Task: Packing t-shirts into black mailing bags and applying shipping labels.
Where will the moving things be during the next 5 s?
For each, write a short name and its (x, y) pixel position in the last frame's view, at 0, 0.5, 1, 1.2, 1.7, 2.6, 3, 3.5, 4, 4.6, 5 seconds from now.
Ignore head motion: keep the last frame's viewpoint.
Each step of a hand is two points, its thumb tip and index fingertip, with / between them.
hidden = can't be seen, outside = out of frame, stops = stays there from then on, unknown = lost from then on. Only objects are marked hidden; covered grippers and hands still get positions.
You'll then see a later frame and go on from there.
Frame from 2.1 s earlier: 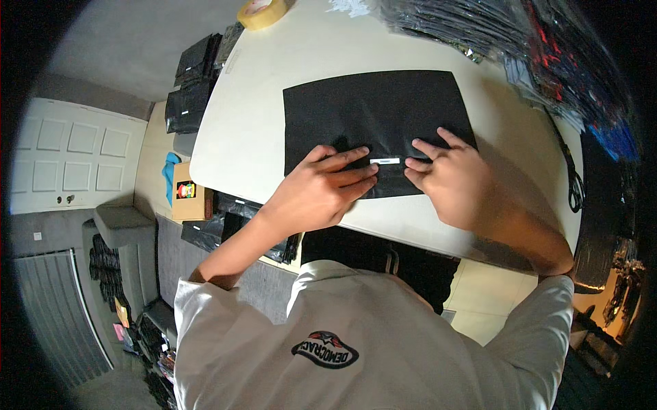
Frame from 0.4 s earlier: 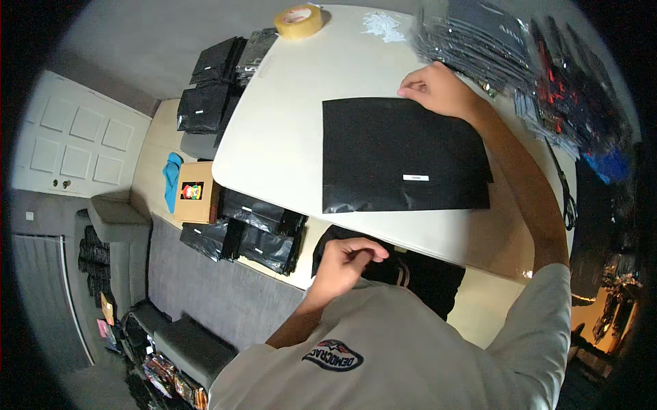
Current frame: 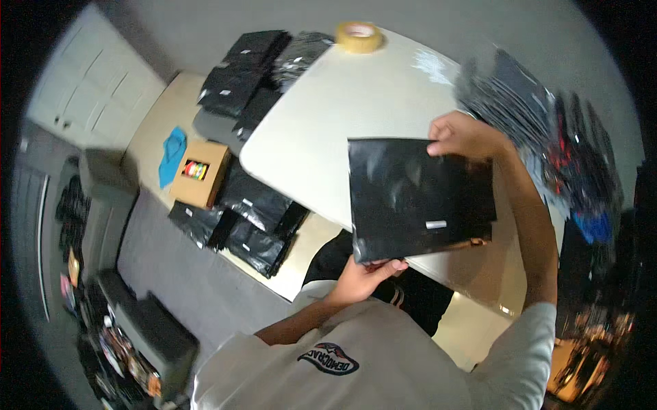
black mailing parcel with white label: (421, 197) (282, 206) (162, 164) (211, 121) (262, 117) (261, 114) (261, 114) (261, 114) hidden hidden hidden
left hand: (393, 264)/(397, 255) (280, 226)/(274, 220) (175, 174)/(173, 175) (206, 136)/(206, 135) (262, 141)/(263, 152) (283, 163)/(274, 169) (289, 180)/(283, 179) (241, 211)/(249, 209) (370, 122)/(359, 132) (415, 122)/(397, 119) (416, 122)/(397, 119)
right hand: (426, 152)/(431, 147) (357, 147)/(356, 135) (391, 130)/(390, 120) (392, 132)/(391, 121) (387, 133)/(387, 128) (390, 136)/(389, 129) (390, 136)/(388, 129) (480, 164)/(478, 191) (559, 281)/(553, 277) (504, 347)/(503, 353) (519, 334)/(516, 342)

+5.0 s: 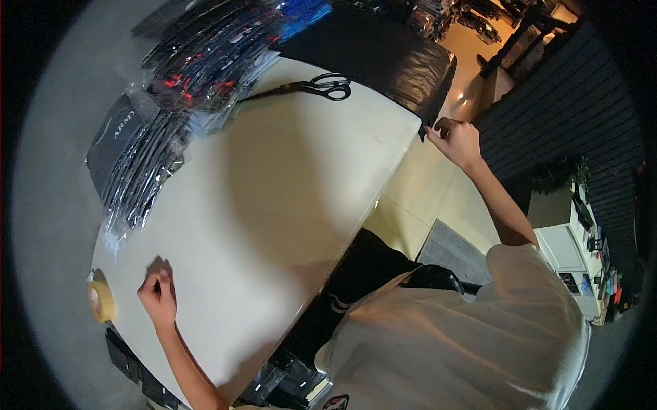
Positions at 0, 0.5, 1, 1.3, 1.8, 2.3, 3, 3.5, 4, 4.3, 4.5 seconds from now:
black plastic mailing bag: (385, 59) (383, 55) (385, 53) (384, 51) (381, 47) (386, 50) (512, 117) (519, 123) (194, 142) (169, 214) (160, 212)
left hand: (161, 269)/(161, 287) (163, 268)/(162, 285) (164, 268)/(164, 284) (163, 267)/(163, 283) (165, 267)/(164, 281) (165, 267)/(164, 281) (402, 107)/(397, 60) (324, 100)/(320, 88) (59, 284)/(52, 277) (63, 331)/(57, 325) (54, 315)/(49, 309)
right hand: (428, 130)/(438, 132) (438, 122)/(447, 127) (450, 119)/(464, 114) (450, 121)/(457, 112) (469, 96)/(470, 91) (483, 63)/(479, 48) (589, 84)/(594, 63) unknown

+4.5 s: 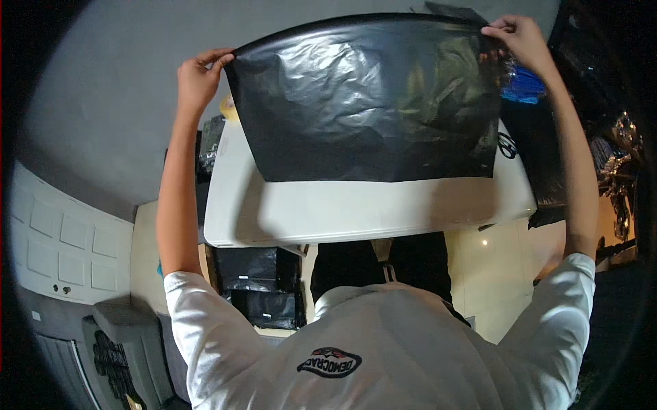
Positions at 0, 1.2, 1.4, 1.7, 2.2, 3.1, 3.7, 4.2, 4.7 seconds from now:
black plastic mailing bag: (370, 102) (361, 161) (361, 166) (362, 163) (358, 171) stops
grey ARMY t-shirt in clear wrap: (367, 42) (367, 42) (367, 42) (367, 42) (367, 42) (366, 42) (360, 97) (371, 159) (413, 156)
left hand: (231, 55)/(229, 50) (254, 220)/(262, 211) (248, 228)/(263, 212) (335, 150)/(346, 126) (329, 128)/(313, 113) (301, 136)/(286, 120) unknown
right hand: (485, 30)/(492, 30) (475, 189)/(471, 182) (475, 202)/(473, 191) (380, 144)/(376, 131) (369, 134)/(383, 111) (370, 56)/(370, 45) (375, 127)/(374, 125) (366, 135)/(365, 114) (438, 137)/(437, 127)

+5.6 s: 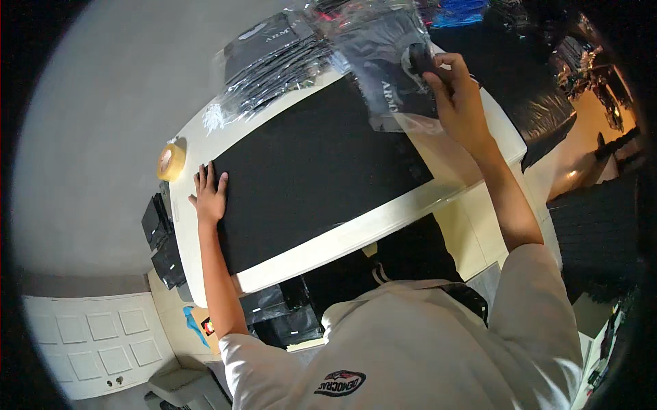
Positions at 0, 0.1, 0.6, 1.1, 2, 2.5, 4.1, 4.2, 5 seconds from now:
black plastic mailing bag: (313, 172) (313, 172) (313, 172) (313, 172) (318, 168) (318, 166) (326, 161) (320, 158) (178, 124)
grey ARMY t-shirt in clear wrap: (390, 70) (380, 70) (408, 108) (407, 121) hidden hidden hidden hidden hidden
right hand: (430, 75)/(439, 62) (423, 79)/(431, 66) (438, 90)/(440, 74) (431, 102)/(431, 84) (354, 115)/(362, 97) (357, 116)/(373, 112) (421, 199)/(409, 183) (416, 190)/(400, 173) unknown

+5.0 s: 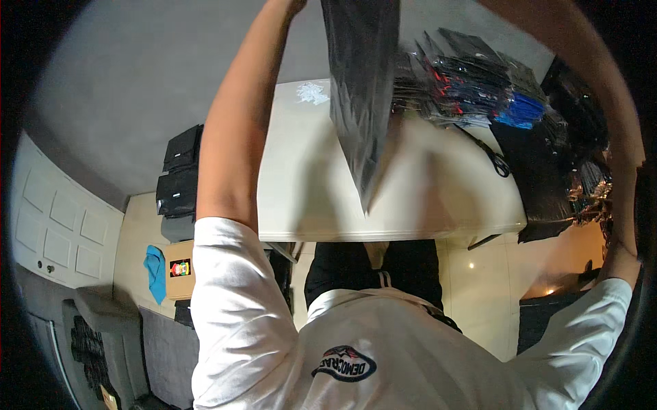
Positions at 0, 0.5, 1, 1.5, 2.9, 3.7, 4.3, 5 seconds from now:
black plastic mailing bag: (361, 72) (224, 36) (407, 157) (406, 184) (383, 188) (383, 171) (385, 179) (384, 177)
left hand: outside outside (435, 77)/(431, 77) (400, 126)/(399, 117) (360, 142)/(351, 127) (362, 216)/(361, 176) (340, 166)/(335, 138) (334, 141)/(322, 125)
right hand: outside (432, 70)/(380, 46) (492, 179)/(493, 172) (481, 216)/(483, 215) (361, 150)/(365, 132) (367, 213)/(369, 175) (398, 167)/(406, 148) (409, 156)/(429, 130)

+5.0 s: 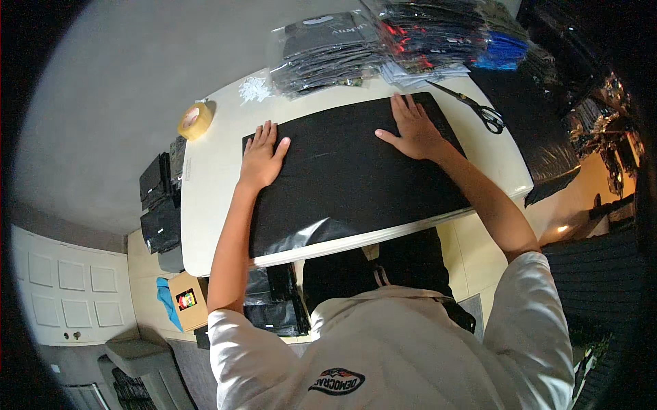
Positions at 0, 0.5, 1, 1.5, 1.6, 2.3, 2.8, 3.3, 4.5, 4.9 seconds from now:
black plastic mailing bag: (347, 172) (347, 172) (347, 172) (336, 176) (342, 174) (371, 171) (377, 159) (371, 165) (357, 173) (354, 176)
right hand: (378, 133)/(395, 96) (383, 136)/(411, 99) (393, 132)/(415, 98) (400, 139)/(417, 103) (404, 134)/(421, 101) (457, 148)/(467, 144) (440, 154)/(451, 152) (451, 142)/(450, 119) (440, 168)/(438, 152) (420, 184)/(417, 149)

